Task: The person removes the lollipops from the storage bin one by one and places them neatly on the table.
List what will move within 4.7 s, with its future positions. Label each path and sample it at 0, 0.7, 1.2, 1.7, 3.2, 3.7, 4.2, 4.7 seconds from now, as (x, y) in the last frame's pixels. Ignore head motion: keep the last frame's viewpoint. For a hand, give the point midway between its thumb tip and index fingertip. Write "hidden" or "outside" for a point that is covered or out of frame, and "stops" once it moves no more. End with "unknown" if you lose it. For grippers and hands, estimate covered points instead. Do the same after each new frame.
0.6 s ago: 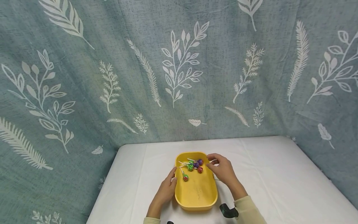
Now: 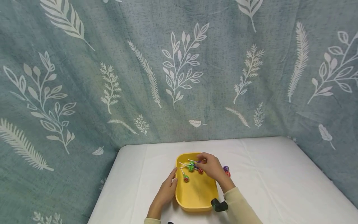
green and red wrapped lollipop: (186, 179) (186, 179) (186, 179) (186, 179) (191, 168) (193, 167) (197, 168) (204, 170)
right hand: (199, 159) (190, 167) (188, 173) (188, 176) (194, 168) (196, 167) (199, 166) (206, 168)

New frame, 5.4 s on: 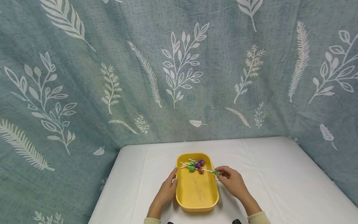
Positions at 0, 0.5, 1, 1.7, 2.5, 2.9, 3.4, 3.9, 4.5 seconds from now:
green and red wrapped lollipop: (217, 173) (228, 179) (231, 185) (230, 188) stops
right hand: (219, 170) (230, 176) (233, 183) (233, 184) (234, 183) (230, 173) (218, 165) (209, 159) (203, 160)

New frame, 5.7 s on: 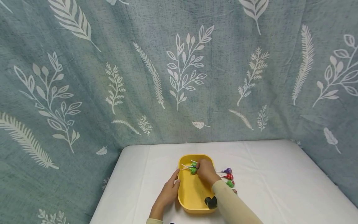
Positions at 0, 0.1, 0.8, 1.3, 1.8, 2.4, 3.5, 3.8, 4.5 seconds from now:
red wrapped lollipop: hidden hidden (198, 165) (197, 166) (200, 166) (208, 168) (230, 179) (235, 184) (237, 197)
right hand: (202, 168) (201, 169) (200, 165) (200, 164) (202, 164) (210, 165) (231, 174) (235, 180) (238, 192)

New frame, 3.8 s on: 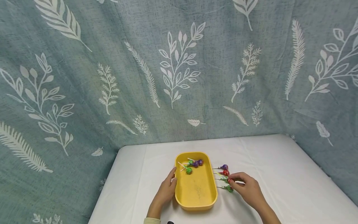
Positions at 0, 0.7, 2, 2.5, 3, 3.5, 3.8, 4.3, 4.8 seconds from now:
red wrapped lollipop: (230, 180) (233, 193) (231, 196) (231, 196) (231, 196) (231, 196) (231, 196) hidden hidden
right hand: (231, 176) (234, 188) (232, 190) (232, 185) (225, 172) (216, 166) (208, 161) (199, 158) (194, 157)

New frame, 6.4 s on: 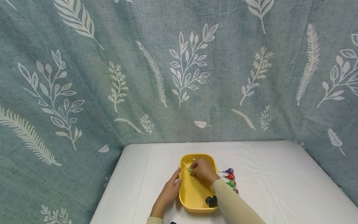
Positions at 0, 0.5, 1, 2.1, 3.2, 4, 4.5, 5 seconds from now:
green wrapped lollipop: (192, 172) (192, 171) (193, 167) (198, 165) (215, 167) (236, 168) (245, 170) (249, 173)
right hand: (195, 168) (196, 170) (197, 166) (201, 163) (217, 165) (236, 166) (245, 168) (250, 170)

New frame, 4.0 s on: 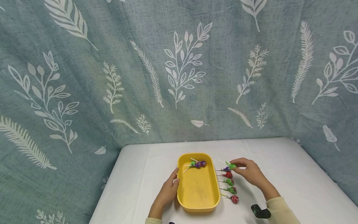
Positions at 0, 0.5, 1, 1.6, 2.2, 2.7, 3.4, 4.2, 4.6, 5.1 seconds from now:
green wrapped lollipop: (233, 166) (242, 168) (246, 171) (247, 172) (249, 175) stops
right hand: (233, 164) (243, 166) (247, 168) (248, 169) (247, 168) (245, 166) (233, 158) (215, 155) (207, 157) (202, 160)

